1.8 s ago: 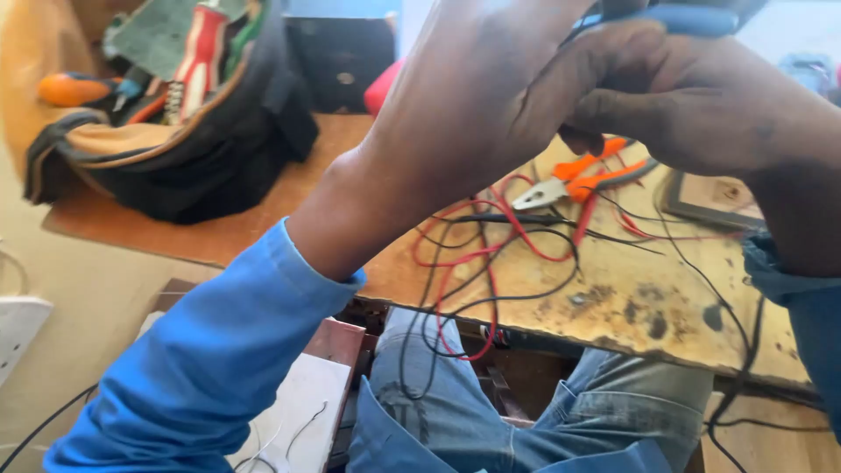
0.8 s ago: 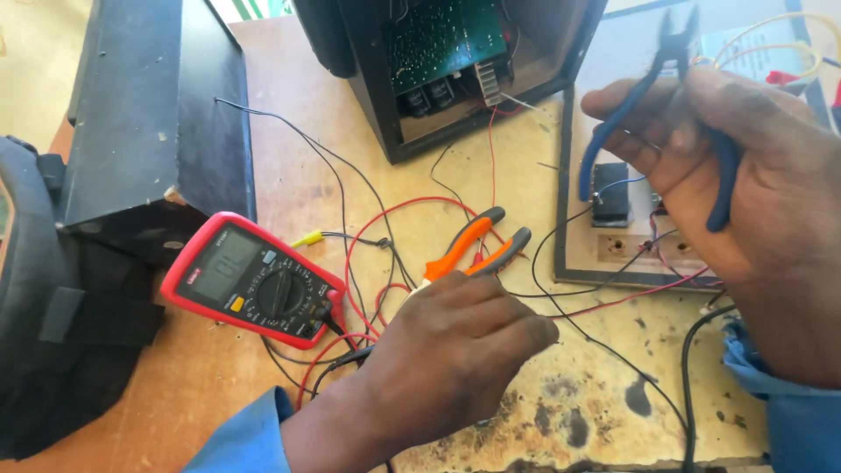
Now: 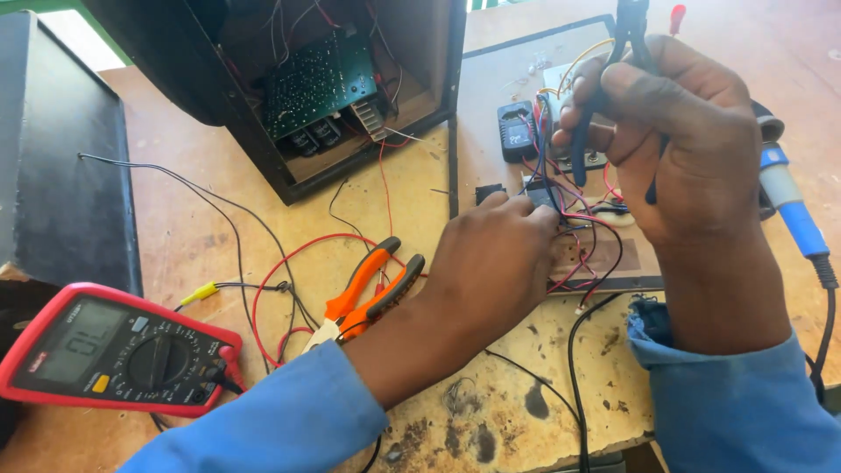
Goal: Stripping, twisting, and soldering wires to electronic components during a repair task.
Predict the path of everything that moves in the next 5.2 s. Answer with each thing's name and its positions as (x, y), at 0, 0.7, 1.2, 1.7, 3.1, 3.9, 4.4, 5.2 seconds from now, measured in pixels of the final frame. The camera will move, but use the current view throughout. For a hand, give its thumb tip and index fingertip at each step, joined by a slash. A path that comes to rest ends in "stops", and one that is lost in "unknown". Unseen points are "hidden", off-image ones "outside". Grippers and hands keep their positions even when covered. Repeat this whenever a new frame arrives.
blue-handled wire cutters: (624, 85) (536, 124) (497, 169) (486, 194) (491, 196) (507, 148) (514, 135) (542, 119)
thin black two-strand wire: (526, 371) (456, 187) (386, 176) (386, 163) (395, 168) (402, 187) (405, 181) (439, 204)
left hand: (545, 246)/(538, 241) (458, 177)/(463, 213) (412, 135)/(442, 147) (410, 133)/(432, 148) (413, 138)/(432, 161) (404, 142)/(418, 165) (418, 130)/(400, 189) (458, 177)/(441, 203)
right hand: (612, 76)/(592, 86) (505, 142)/(501, 155) (469, 180)/(481, 177) (500, 172)/(500, 233) (500, 174)/(515, 225) (526, 142)/(518, 198) (519, 137)/(472, 148) (539, 132)/(514, 140)

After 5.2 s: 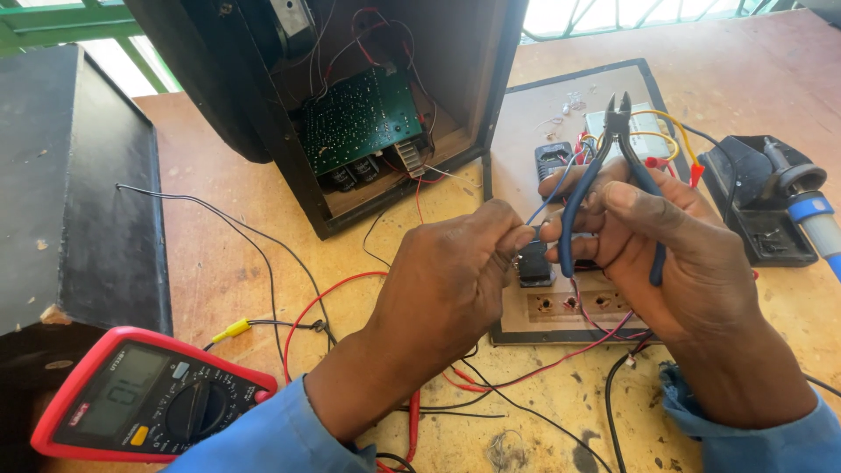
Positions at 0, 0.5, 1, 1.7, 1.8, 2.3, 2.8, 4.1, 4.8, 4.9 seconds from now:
blue-handled wire cutters: (615, 177) (606, 177) (585, 256) (558, 260) (559, 262) (561, 259) (586, 227) (605, 240) (591, 236) (592, 241)
thin black two-strand wire: (499, 256) (483, 263) (455, 217) (467, 211) (468, 212) (472, 214) (507, 246) (512, 243) (483, 219) (483, 221)
left hand: (527, 233)/(505, 257) (519, 281)/(502, 292) (489, 208)/(503, 231) (495, 209)/(520, 209) (495, 211)/(515, 199) (496, 211)/(509, 206) (521, 258)/(519, 244) (527, 251)/(526, 252) (493, 205)/(486, 248) (485, 195)/(483, 241)
right hand: (614, 191)/(581, 195) (603, 185)/(573, 204) (598, 239)/(604, 300) (577, 242)/(564, 300) (577, 246)/(550, 299) (580, 250)/(552, 298) (536, 263)/(570, 272) (545, 249)/(597, 269) stops

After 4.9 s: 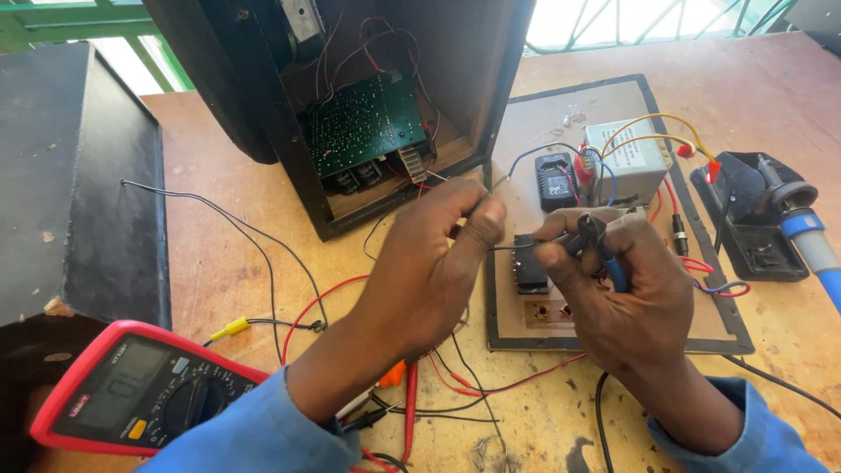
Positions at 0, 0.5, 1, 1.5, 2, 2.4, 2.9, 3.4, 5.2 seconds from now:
blue-handled wire cutters: (594, 246) (609, 224) (599, 224) (617, 244) (591, 245) (435, 265) (443, 248) (418, 255) (378, 272)
thin black two-strand wire: (489, 223) (486, 236) (462, 177) (425, 152) (320, 145) (375, 235) (259, 180) (237, 165) (272, 266)
left hand: (492, 197)/(489, 243) (492, 214)/(472, 232) (472, 215)/(477, 218) (377, 169)/(396, 161) (226, 170)/(246, 210) (333, 262)/(321, 291) (99, 122)/(117, 128) (130, 113)/(118, 116) outside
right hand: (548, 253)/(592, 270) (547, 235)/(598, 262) (550, 227)/(591, 249) (546, 253)/(596, 219) (545, 242)/(552, 235) (405, 265)/(385, 244) (428, 255)/(418, 239) (423, 271)/(395, 244) (539, 253)/(581, 253)

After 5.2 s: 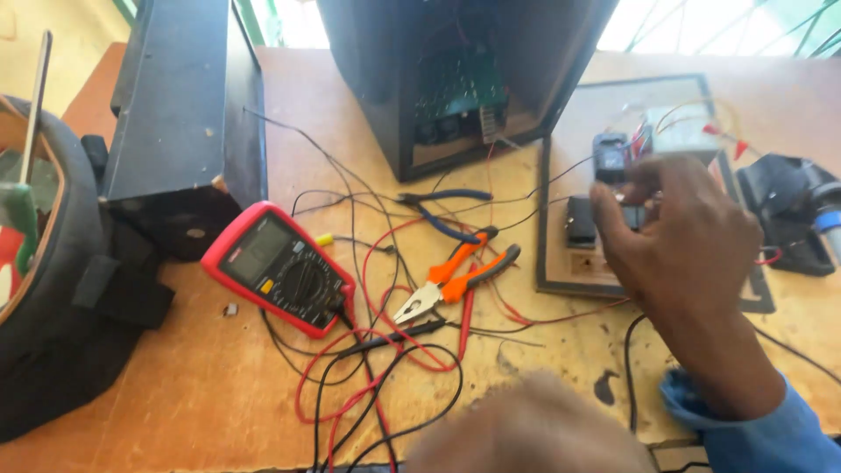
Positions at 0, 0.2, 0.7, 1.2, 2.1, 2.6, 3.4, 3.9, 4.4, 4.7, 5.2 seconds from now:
blue-handled wire cutters: (444, 210) (444, 210) (444, 210) (444, 210) (444, 210) (444, 210) (444, 210) (406, 199) (472, 209) (555, 208) (597, 185)
short red wire piece: hidden hidden hidden hidden (579, 196) (587, 172) (622, 199) (529, 129) (550, 96) (532, 93) (524, 85)
long thin black wire: hidden hidden hidden hidden hidden hidden hidden hidden hidden (462, 187) (486, 163)
left hand: (595, 464)/(647, 472) (575, 311)/(577, 284) (433, 285)/(448, 276) (420, 344)/(421, 344) (626, 213)/(612, 243) (626, 191)/(629, 214) (626, 211)/(644, 207) (561, 147)/(562, 132) (586, 107)/(592, 95) (575, 105)/(573, 91) (561, 102)/(563, 96)
right hand: (590, 189)/(626, 192) (619, 205)/(628, 203) (622, 246)/(592, 237) (603, 268)/(581, 281) (607, 238)/(618, 233) (603, 249)/(619, 233) (648, 219)/(644, 222) (458, 240)/(481, 242) (469, 223)/(487, 210) (534, 211)/(586, 205) (594, 188)/(612, 195)

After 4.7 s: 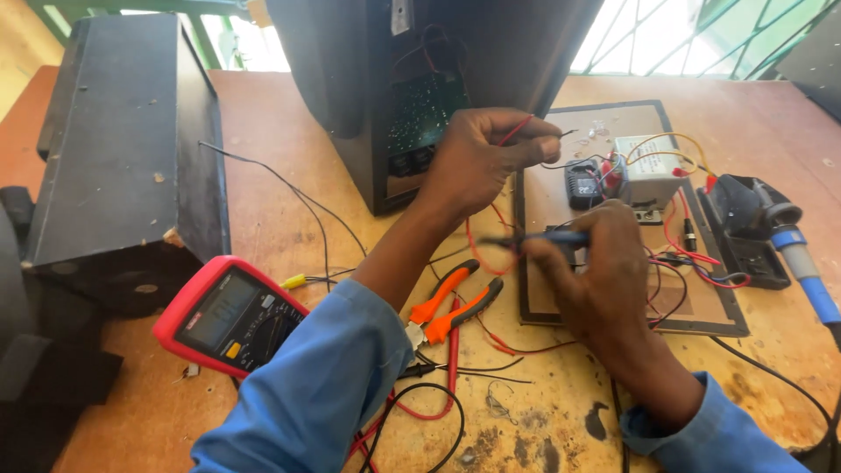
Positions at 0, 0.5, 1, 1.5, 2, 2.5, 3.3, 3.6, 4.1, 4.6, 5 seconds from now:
blue-handled wire cutters: (541, 242) (583, 220) (654, 309) (683, 445) (680, 255) (620, 226) (611, 229) (606, 220) (600, 233) (517, 291) (537, 327)
short red wire piece: (515, 130) (507, 123) (501, 128) (514, 136) (553, 169) (584, 172) (581, 175) (580, 176) (532, 139) (406, 213) (470, 253)
long thin black wire: (460, 250) (488, 229) (640, 199) (614, 385) (627, 415) stops
left hand: (561, 144)/(556, 128) (546, 141)/(546, 133) (531, 149)/(534, 146) (549, 160)/(552, 156) (583, 185)/(584, 191) (603, 182)/(598, 187) (597, 185)/(595, 192) (592, 189)/(591, 194) (556, 122)/(569, 140) outside/(495, 39) (536, 191)/(515, 219)
right hand: (523, 250)/(574, 240) (584, 228)/(601, 232) (651, 206)/(648, 236) (600, 409)/(675, 437) (663, 301)/(637, 317) (646, 257)/(598, 275) (614, 262)/(580, 286) (617, 249)/(584, 286) (604, 262)/(572, 284) (504, 332)/(516, 270) (495, 331)/(524, 320)

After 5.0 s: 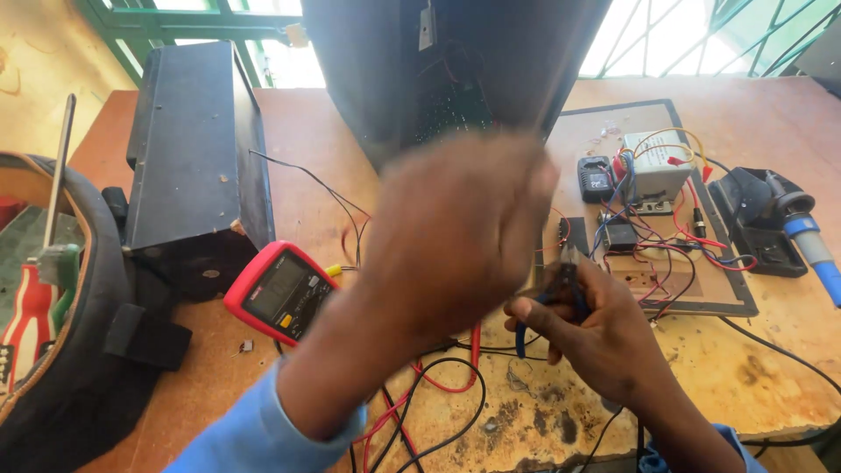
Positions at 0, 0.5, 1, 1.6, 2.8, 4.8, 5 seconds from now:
blue-handled wire cutters: (552, 300) (576, 295) (476, 275) (380, 231) stops
orange-handled pliers: (463, 300) (463, 300) (463, 300) (449, 311) (499, 257) hidden (782, 310)
short red wire piece: (491, 233) (558, 273) (374, 131) (379, 182) (470, 228) hidden hidden
left hand: (543, 171)/(528, 199) (541, 287)/(530, 296) (367, 154)/(378, 174) (368, 193)/(382, 219) (473, 225)/(471, 241) unknown
right hand: (515, 310)/(542, 302) (537, 303)/(535, 313) (466, 281)/(491, 285) (444, 323)/(439, 304) (493, 264)/(482, 287) unknown

